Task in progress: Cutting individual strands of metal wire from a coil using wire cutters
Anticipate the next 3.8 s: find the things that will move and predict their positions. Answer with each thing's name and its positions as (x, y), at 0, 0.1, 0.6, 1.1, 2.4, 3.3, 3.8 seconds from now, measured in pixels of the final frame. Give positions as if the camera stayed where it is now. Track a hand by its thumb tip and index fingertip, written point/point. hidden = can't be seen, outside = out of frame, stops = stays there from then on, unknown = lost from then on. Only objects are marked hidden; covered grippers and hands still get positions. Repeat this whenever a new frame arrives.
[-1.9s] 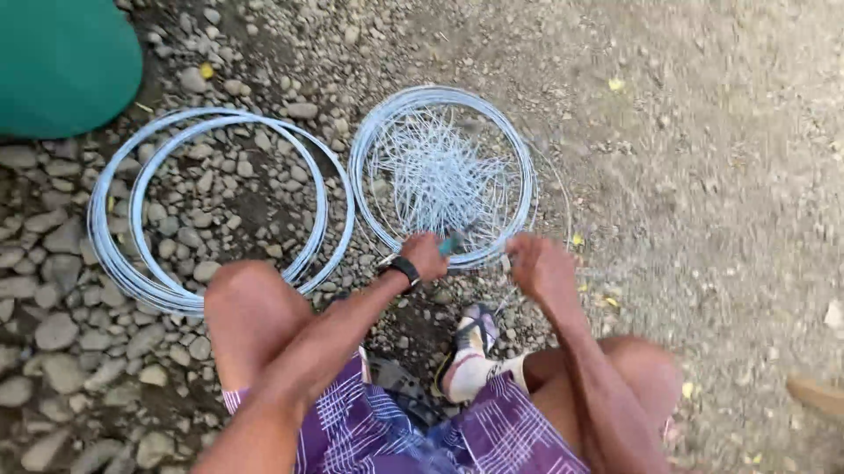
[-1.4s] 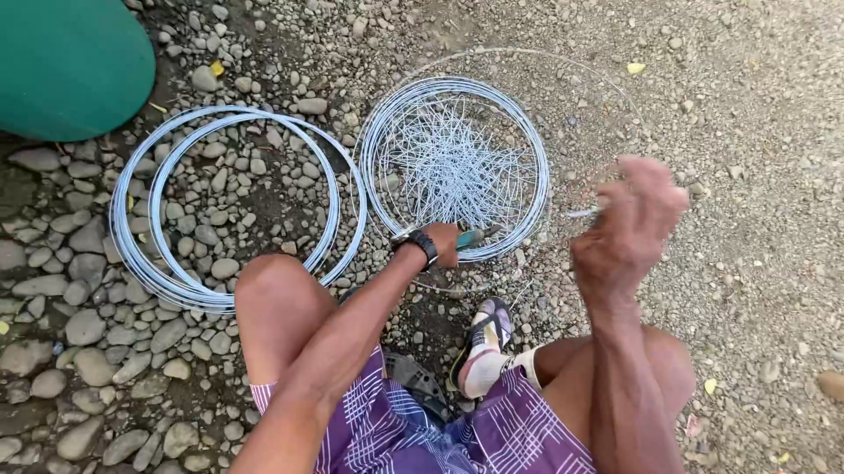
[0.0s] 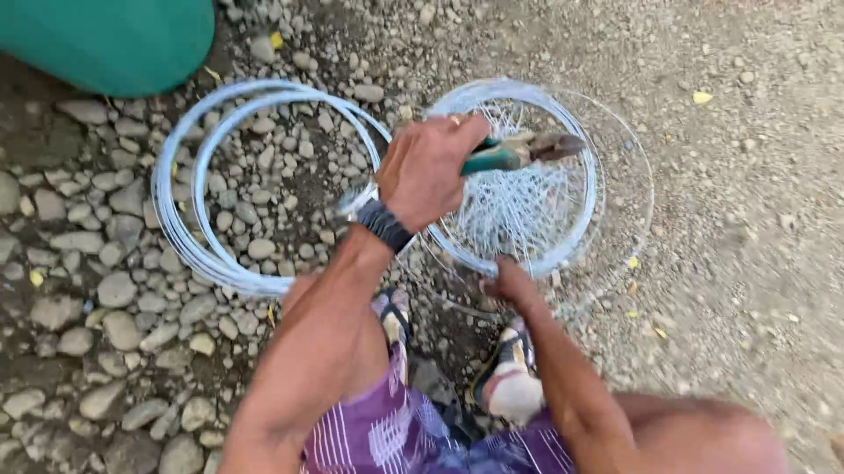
green-handled wire cutters: (512, 154) (500, 131) (452, 132) (461, 113) (456, 98) (432, 115) (377, 103)
small coil of metal wire: (508, 178) (506, 171) (499, 180) (516, 162) (613, 117) (487, 187) (475, 192)
loose strand of wire: (442, 300) (434, 273) (465, 199) (501, 209) (529, 140) (536, 101) (427, 50)
left hand: (453, 161)/(472, 137) (440, 148)/(463, 124) (390, 141)/(416, 122) (402, 134)/(422, 114) (434, 137)/(427, 127) (429, 165)/(426, 174) (405, 120)/(405, 144)
right hand: (485, 281)/(491, 256) (470, 285)/(481, 257) (466, 272)/(471, 258) (495, 225)/(501, 229) (689, 117)/(676, 136) (448, 277)/(463, 250) (537, 306)/(548, 318)

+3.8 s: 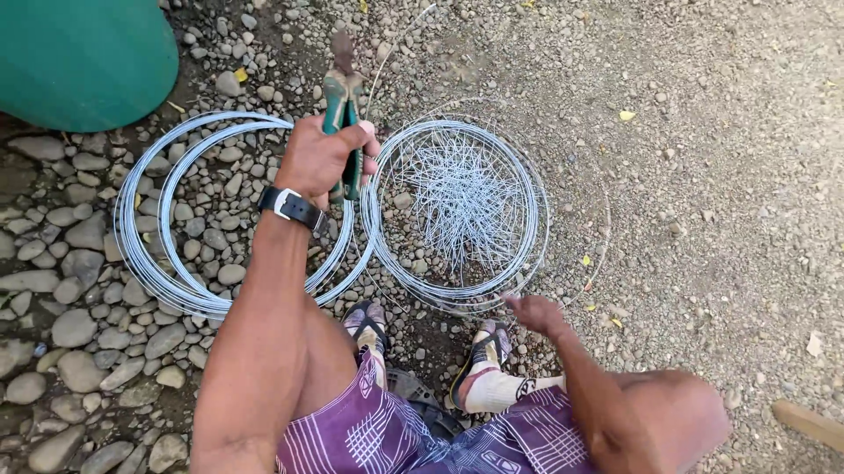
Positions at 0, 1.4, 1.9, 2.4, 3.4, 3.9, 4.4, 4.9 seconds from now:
green-handled wire cutters: (342, 112) hidden hidden (443, 241) (457, 161) (452, 137) (449, 164) (453, 173)
loose strand of wire: (385, 63) hidden hidden (522, 206) (547, 200) (567, 187) (549, 203) (517, 231)
right hand: (510, 309)/(521, 321) (474, 162)/(482, 153) (463, 163)/(472, 162) (470, 173)/(474, 179) (555, 216)/(544, 202) (564, 203)/(561, 189) (552, 223)/(552, 208) (521, 247)/(520, 230)

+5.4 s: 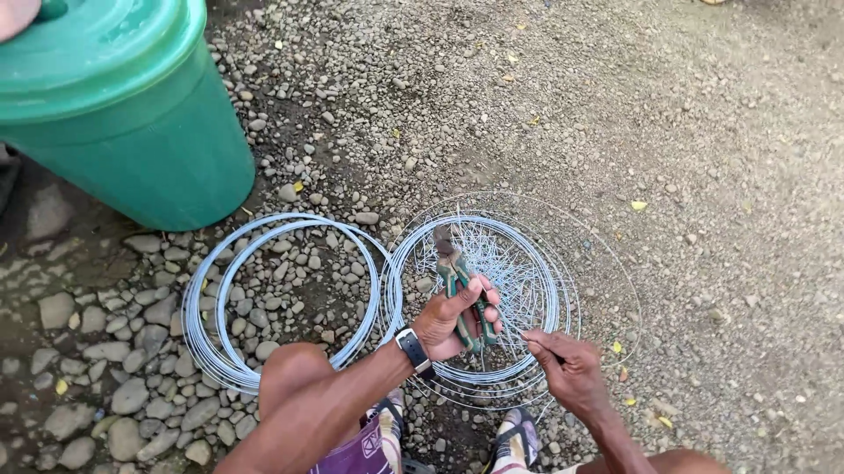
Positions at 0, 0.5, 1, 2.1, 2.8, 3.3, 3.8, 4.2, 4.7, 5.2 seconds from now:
green-handled wire cutters: (456, 280) (471, 297) (459, 281) (495, 327) (471, 332) (483, 333) (484, 322) (473, 311) (461, 305) (453, 294)
loose strand of wire: (521, 333) (582, 337) (569, 323) (525, 316) (542, 372) (549, 361) (524, 333) (503, 331) (496, 334) (499, 339)
left hand: (476, 282)/(486, 291) (487, 316)/(485, 328) (480, 293)/(474, 299) (487, 353)/(475, 351) (448, 348)/(446, 333) (460, 353)/(458, 343) (486, 343)/(478, 350) (497, 319)/(493, 322) (480, 306)/(485, 316) (468, 288)/(476, 302)
right hand: (532, 348)/(525, 337) (553, 342)/(583, 317) (567, 328)/(567, 321) (525, 321)/(523, 319) (541, 375)/(537, 378) (550, 362)/(548, 366) (526, 331)/(523, 325) (504, 325)/(523, 326) (497, 331)/(501, 335) (503, 337)/(499, 343)

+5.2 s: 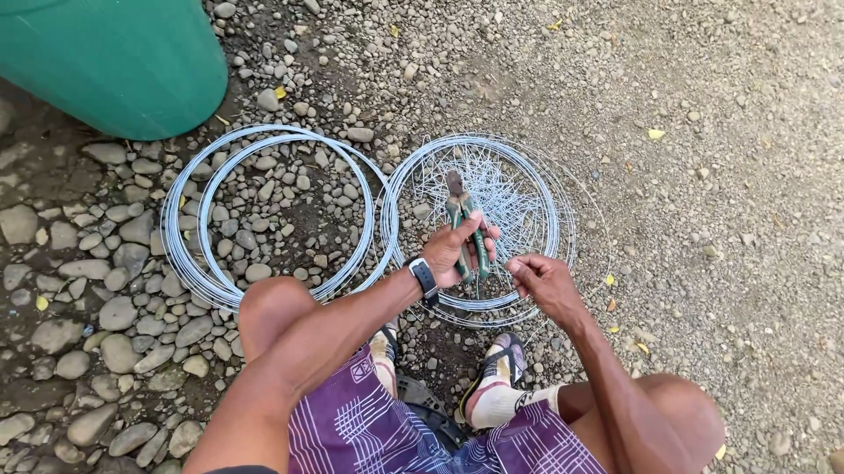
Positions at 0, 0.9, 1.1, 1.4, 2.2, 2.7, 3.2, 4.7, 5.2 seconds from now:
green-handled wire cutters: (462, 219) (493, 261) (489, 256) (479, 222) (459, 180) (508, 228) (502, 233) (507, 237) (506, 257)
loose strand of wire: (508, 266) (584, 247) (582, 248) (560, 255) (555, 216) (547, 214) (545, 214) (541, 221) (535, 236)
left hand: (479, 213)/(485, 228) (501, 282)/(488, 293) (491, 274)/(482, 283) (479, 243)/(468, 249) (464, 201)/(462, 203) (503, 252)/(491, 248) (497, 257)/(486, 252) (504, 258)/(489, 256) (516, 272)/(503, 291)
right hand: (512, 264)/(507, 270) (537, 267)/(582, 223) (544, 266)/(576, 237) (547, 254)/(559, 254) (558, 218)/(557, 220) (551, 221)/(547, 222) (548, 216)/(550, 216) (543, 227)/(535, 227) (534, 242)/(527, 243)

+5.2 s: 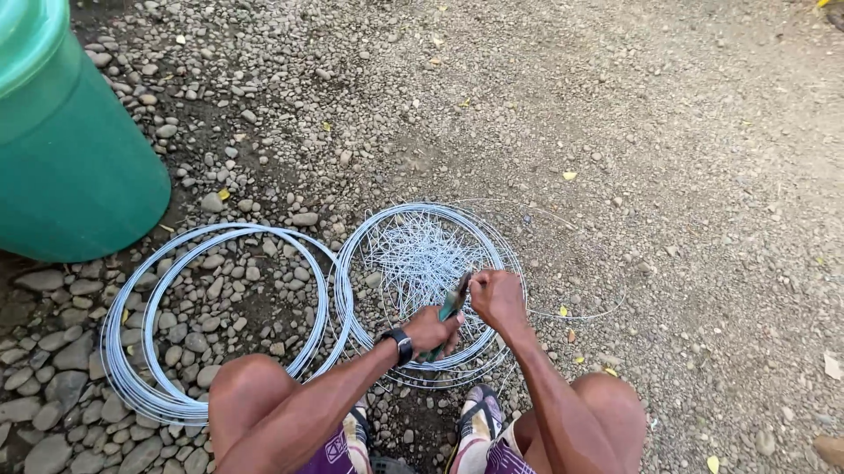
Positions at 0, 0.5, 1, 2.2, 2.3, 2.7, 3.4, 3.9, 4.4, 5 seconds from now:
green-handled wire cutters: (451, 305) (452, 315) (452, 307) (460, 300) (461, 304) (407, 286) (429, 318) (360, 238) (430, 275) (436, 281)
loose strand of wire: (473, 280) (489, 295) (488, 299) (483, 260) (479, 264) (461, 296) (507, 300) (480, 276) (475, 254) (468, 261)
left hand: (463, 317)/(456, 338) (459, 335)/(444, 341) (456, 328)/(440, 335) (483, 304)/(479, 309) (481, 307)/(482, 315) (425, 278)/(428, 291) (441, 336)/(430, 349) (378, 233)/(384, 243) (430, 296)/(428, 290) (435, 299)/(427, 300)
right hand: (474, 286)/(469, 289) (487, 310)/(487, 320) (485, 307)/(483, 316) (485, 252)/(483, 229) (478, 250)/(475, 229) (467, 297)/(458, 292) (481, 316)/(494, 284) (481, 282)/(477, 280) (475, 259)/(473, 256) (469, 263)/(471, 266)

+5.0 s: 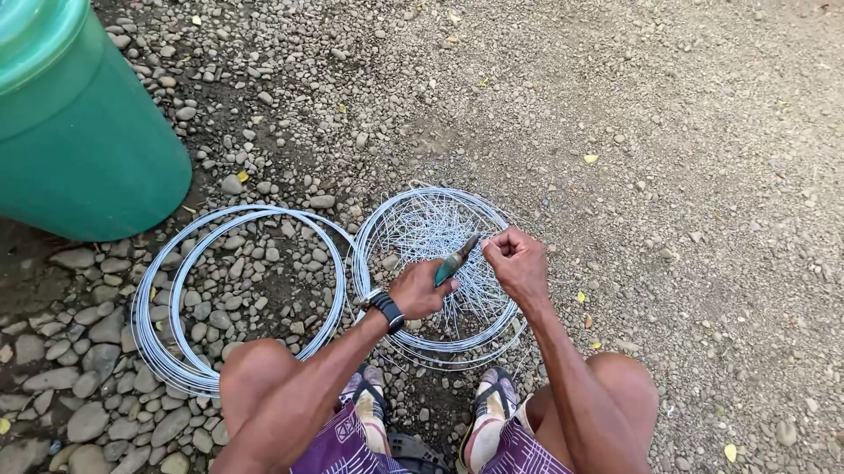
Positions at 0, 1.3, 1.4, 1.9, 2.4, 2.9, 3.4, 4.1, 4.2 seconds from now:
green-handled wire cutters: (452, 263) (467, 308) (462, 310) (451, 319) (452, 265) (487, 258) (408, 205) (268, 178) (280, 185)
loose strand of wire: (485, 244) (506, 288) (509, 286) (500, 258) (496, 252) (361, 380) (371, 365) (247, 257) (258, 254)
left hand: (452, 282)/(443, 283) (463, 339)/(454, 336) (448, 334)/(440, 325) (437, 342)/(430, 327) (444, 288)/(439, 281) (506, 273)/(497, 231) (423, 200)/(421, 191) (293, 160)/(288, 155) (302, 166)/(295, 160)
right hand: (486, 246)/(488, 248) (507, 296)/(509, 306) (514, 296)/(510, 305) (505, 262)/(498, 261) (495, 259)/(490, 257) (370, 369)/(361, 363) (391, 422)/(370, 434) (509, 349)/(526, 330) (496, 358)/(533, 346)

